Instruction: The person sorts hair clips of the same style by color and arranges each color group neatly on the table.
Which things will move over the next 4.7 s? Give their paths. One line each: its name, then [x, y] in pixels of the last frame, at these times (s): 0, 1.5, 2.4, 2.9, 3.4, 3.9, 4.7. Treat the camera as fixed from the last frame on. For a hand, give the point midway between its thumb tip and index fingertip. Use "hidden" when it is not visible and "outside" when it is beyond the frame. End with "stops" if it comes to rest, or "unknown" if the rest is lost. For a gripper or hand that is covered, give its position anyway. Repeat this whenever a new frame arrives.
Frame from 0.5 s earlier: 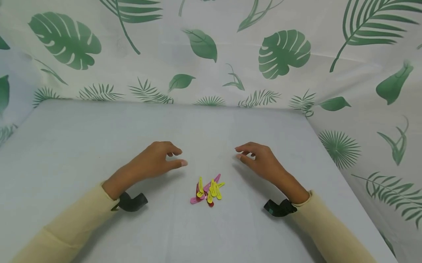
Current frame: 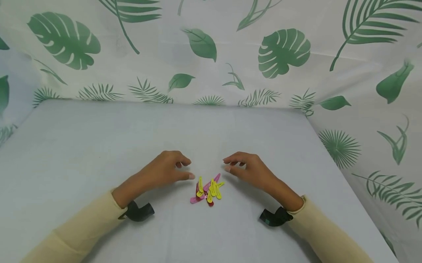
yellow snap hair clip: [200, 184] [203, 181] [199, 173] [198, 164] [196, 154] [192, 146] [194, 139]
yellow snap hair clip: [214, 188] [212, 186] [214, 177] [215, 172] [218, 162] [216, 153] [208, 143]
left hand: [200, 170] [211, 182] [210, 167] [208, 159] [206, 151] [201, 141] [202, 135]
right hand: [232, 165] [216, 182] [219, 175] [221, 167] [222, 157] [220, 147] [213, 137]

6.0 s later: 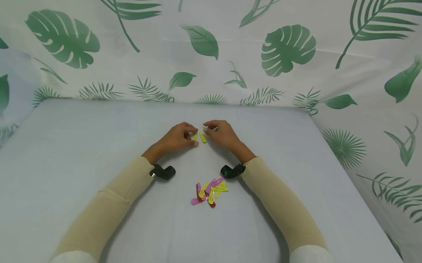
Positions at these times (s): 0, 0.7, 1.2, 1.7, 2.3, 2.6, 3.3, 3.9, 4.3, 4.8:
yellow snap hair clip: [203, 191] [203, 191] [203, 191] [203, 191] [203, 191] [202, 193] [204, 190] [205, 188] [205, 185] [207, 180]
right hand: [211, 127] [218, 140] [217, 154] [216, 167] [212, 178] [209, 183] [207, 188] [210, 182] [211, 179] [212, 174]

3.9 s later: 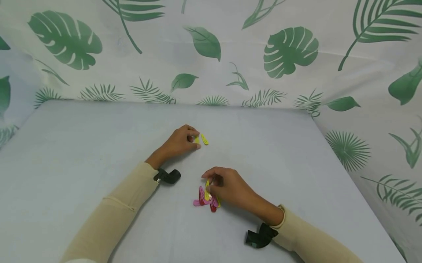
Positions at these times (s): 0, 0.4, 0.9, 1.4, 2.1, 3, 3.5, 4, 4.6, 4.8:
yellow snap hair clip: [207, 190] [207, 188] [209, 182] [214, 167] [218, 152] [215, 142] [214, 138] stops
right hand: [212, 184] [213, 181] [214, 176] [220, 161] [224, 146] [221, 135] [220, 132] stops

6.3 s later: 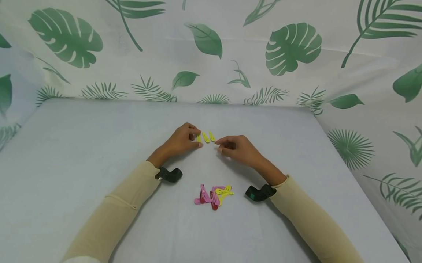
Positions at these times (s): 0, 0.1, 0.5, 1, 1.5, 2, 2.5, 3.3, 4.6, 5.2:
yellow snap hair clip: [224, 191] [224, 191] [224, 191] [224, 191] [224, 191] [222, 194] [221, 189] [225, 185] [230, 166] [225, 156]
right hand: [224, 147] [225, 149] [227, 159] [235, 170] [235, 182] [231, 189] [231, 188] [232, 183] [233, 165] [232, 153]

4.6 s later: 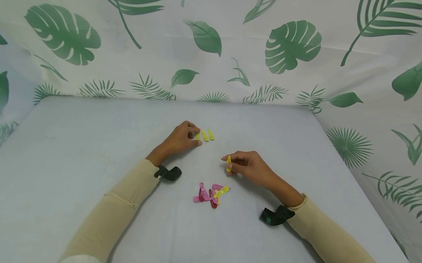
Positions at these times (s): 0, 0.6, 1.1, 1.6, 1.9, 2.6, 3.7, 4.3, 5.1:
yellow snap hair clip: [229, 164] [225, 154] [222, 146] [219, 139] [218, 136] stops
right hand: [232, 164] [231, 151] [229, 142] [227, 135] [225, 132] [224, 130] [225, 134] [227, 147] [228, 173]

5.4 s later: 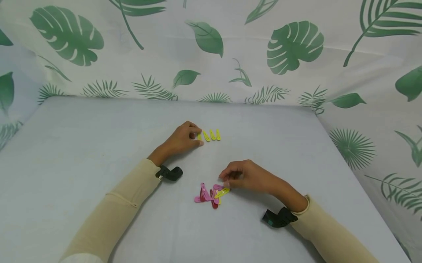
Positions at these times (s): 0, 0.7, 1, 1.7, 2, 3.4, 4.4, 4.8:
yellow snap hair clip: [222, 192] [221, 191] [220, 190] [219, 189] [221, 188] [229, 162] [227, 143] [225, 139]
right hand: [229, 182] [226, 189] [226, 189] [227, 188] [228, 187] [233, 158] [233, 140] [230, 135]

